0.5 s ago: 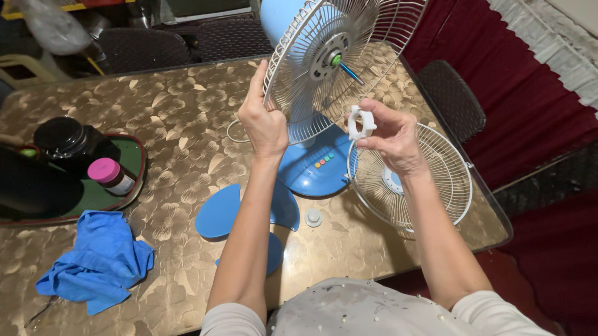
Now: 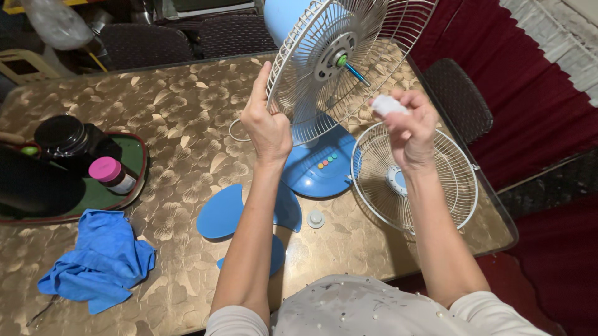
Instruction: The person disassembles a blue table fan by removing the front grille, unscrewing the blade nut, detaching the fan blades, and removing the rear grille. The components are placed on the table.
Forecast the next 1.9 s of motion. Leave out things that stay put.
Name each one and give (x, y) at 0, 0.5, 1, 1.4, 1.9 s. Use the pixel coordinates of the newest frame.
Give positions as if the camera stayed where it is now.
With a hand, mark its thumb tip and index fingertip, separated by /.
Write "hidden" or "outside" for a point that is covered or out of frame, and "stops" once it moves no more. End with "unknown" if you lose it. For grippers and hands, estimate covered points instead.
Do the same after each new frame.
white plastic lock nut: (389, 107) (372, 87) (372, 80) (351, 61) (345, 51)
right hand: (385, 118)/(398, 101) (370, 90)/(385, 73) (356, 88)/(373, 65) (334, 78)/(361, 56) (332, 70)/(353, 46)

